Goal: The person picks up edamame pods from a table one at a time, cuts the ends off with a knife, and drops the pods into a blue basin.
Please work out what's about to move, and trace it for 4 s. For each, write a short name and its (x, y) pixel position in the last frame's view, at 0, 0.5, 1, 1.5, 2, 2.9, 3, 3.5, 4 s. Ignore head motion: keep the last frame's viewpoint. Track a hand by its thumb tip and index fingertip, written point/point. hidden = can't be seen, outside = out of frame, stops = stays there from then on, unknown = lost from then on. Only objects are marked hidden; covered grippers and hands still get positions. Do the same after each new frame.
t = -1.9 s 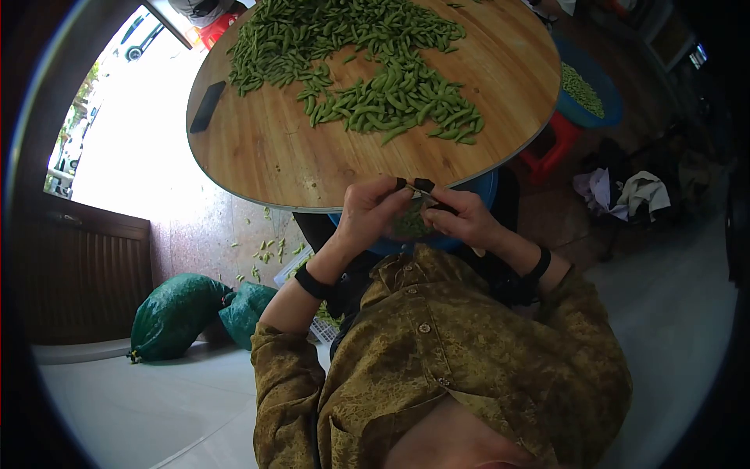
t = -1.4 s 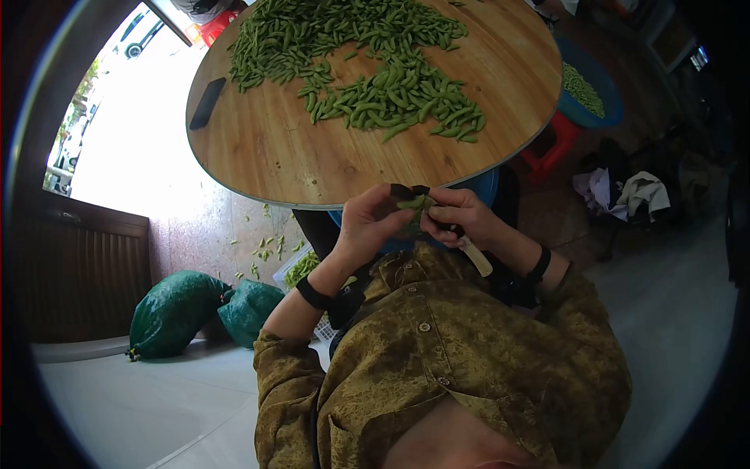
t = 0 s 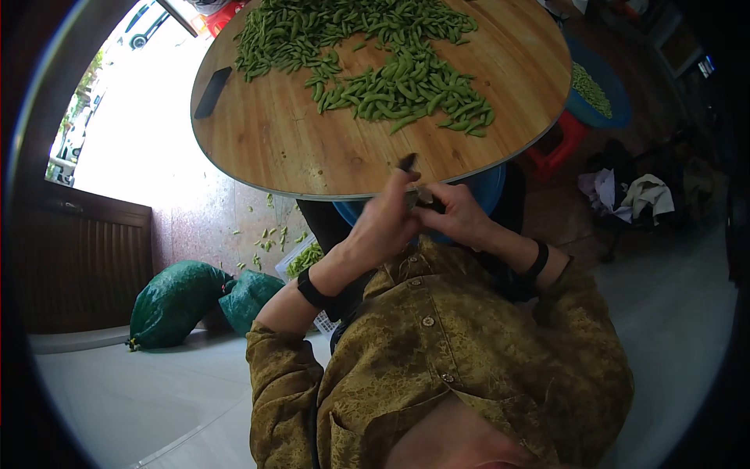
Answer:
small knife with pale handle: (436, 205) (459, 232) (457, 236) (461, 235) (446, 209) (462, 216) (468, 218) (470, 210) (467, 215)
green edamame pod: (403, 123) (403, 123) (403, 123) (403, 123) (403, 123) (403, 123) (410, 118) (435, 150) (432, 161)
left hand: (414, 220)/(413, 177) (406, 197)/(408, 198) (416, 195)/(414, 199) (414, 203)/(412, 207) (410, 192)/(416, 197) (383, 160)/(382, 152) (400, 135)/(399, 127) (426, 157)/(425, 163) (423, 168)/(422, 167)
right hand: (416, 213)/(415, 202) (432, 206)/(415, 198) (436, 205)/(411, 193) (440, 206)/(416, 197) (428, 214)/(418, 196) (436, 205)/(428, 195) (443, 198)/(433, 190) (455, 167)/(437, 164) (451, 176)/(428, 164)

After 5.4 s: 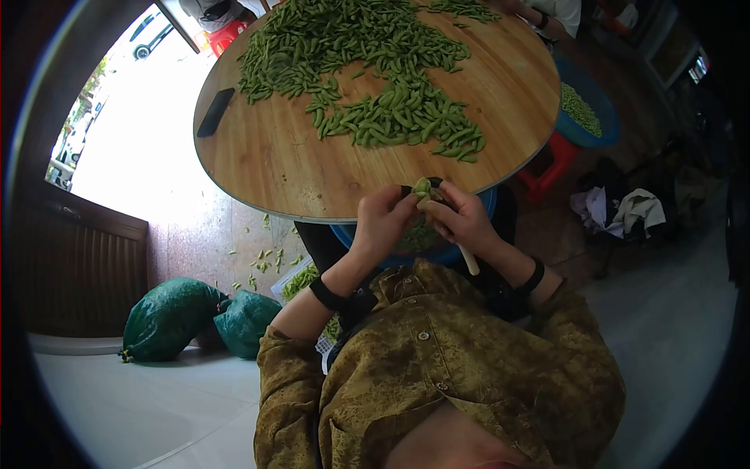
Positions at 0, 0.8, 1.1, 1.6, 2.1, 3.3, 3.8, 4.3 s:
small knife with pale handle: (457, 237) (431, 234) (441, 230) (473, 217) (457, 232) (460, 238) (459, 228) (459, 241)
green edamame pod: hidden hidden hidden (429, 137) (425, 179) (423, 183) (427, 202) hidden
left hand: (413, 196)/(414, 208) (326, 247)/(320, 244) (422, 150)/(413, 144) (427, 145)/(415, 141) (415, 185)/(420, 185) (417, 195)/(411, 198) (420, 205)/(418, 214) (435, 220)/(419, 206)
right hand: (429, 210)/(425, 205) (428, 238)/(430, 223) (430, 236)/(436, 222) (462, 179)/(455, 186) (442, 199)/(419, 182) (443, 198)/(424, 196) (436, 191)/(434, 198) (439, 208)/(437, 213)

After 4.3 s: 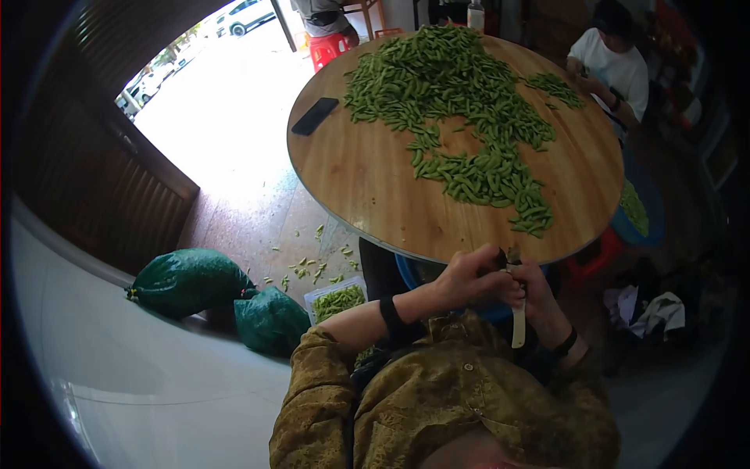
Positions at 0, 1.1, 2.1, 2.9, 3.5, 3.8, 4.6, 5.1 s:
small knife with pale handle: (518, 300) (526, 301) (522, 253) (510, 288) (507, 289) (497, 278) (505, 296) (500, 298)
green edamame pod: hidden hidden (470, 236) (488, 243) (487, 247) (484, 264) (479, 270) hidden
bunch of green edamame pods: (531, 213) (531, 213) (499, 215) (504, 204) stops
left hand: (506, 278)/(495, 262) (486, 299)/(484, 281) (464, 239)/(466, 231) (482, 246)/(482, 250) (480, 247)/(480, 248) (479, 257)/(480, 262) (470, 267)/(469, 270) (406, 285)/(415, 276)
right hand: (509, 269)/(507, 272) (512, 279)/(509, 279) (502, 212)/(505, 210) (499, 261)/(488, 258) (496, 265)/(484, 242) (489, 278)/(488, 263) (487, 277)/(483, 269) (477, 280)/(473, 279)

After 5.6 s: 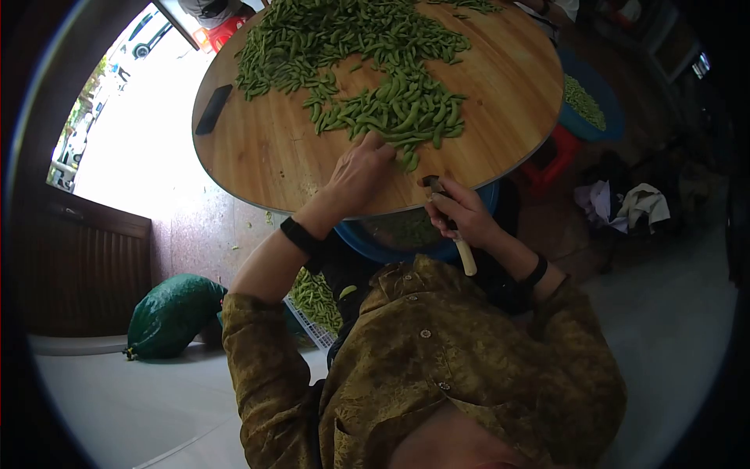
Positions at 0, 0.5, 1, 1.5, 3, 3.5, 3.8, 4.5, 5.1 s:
green edamame pod: (398, 173) (411, 183) (408, 187) (420, 202) hidden hidden hidden hidden hidden
green edamame pod: (383, 151) (383, 151) (383, 151) (383, 151) hidden (411, 184) (410, 188) (426, 199) hidden
left hand: (386, 160)/(391, 149) (402, 189)/(405, 195) (397, 190)/(405, 194) (409, 202)/(410, 209) (383, 153)/(378, 144) (407, 188)/(410, 183) (404, 194)/(408, 195) (415, 199)/(420, 201) (378, 200)/(377, 189)
right hand: (436, 199)/(424, 198) (429, 204)/(415, 204) (426, 204)/(405, 189) (425, 221)/(421, 201) (437, 195)/(425, 193) (427, 203)/(408, 180) (425, 205)/(406, 185) (426, 216)/(425, 207) (425, 220)/(425, 209)

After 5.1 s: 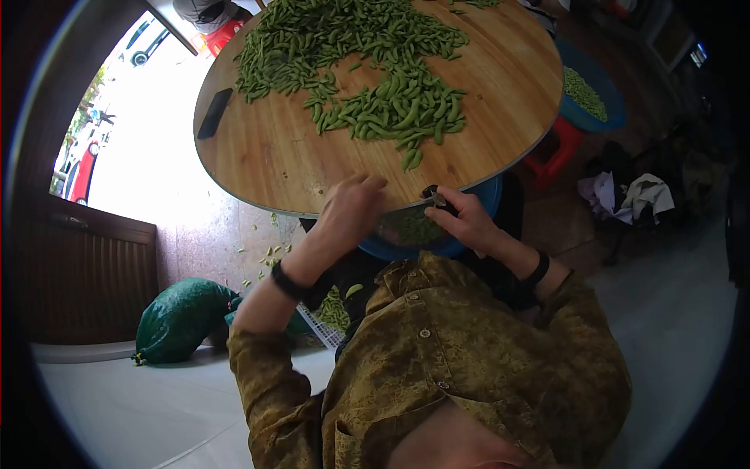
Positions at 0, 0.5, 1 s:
green edamame pod: (409, 158) (404, 150) (416, 178)
left hand: (381, 197)/(380, 186) (396, 159)/(387, 149) (407, 189)/(411, 186)
right hand: (428, 215)/(429, 205) (443, 194)/(434, 187) (432, 196)/(410, 184)

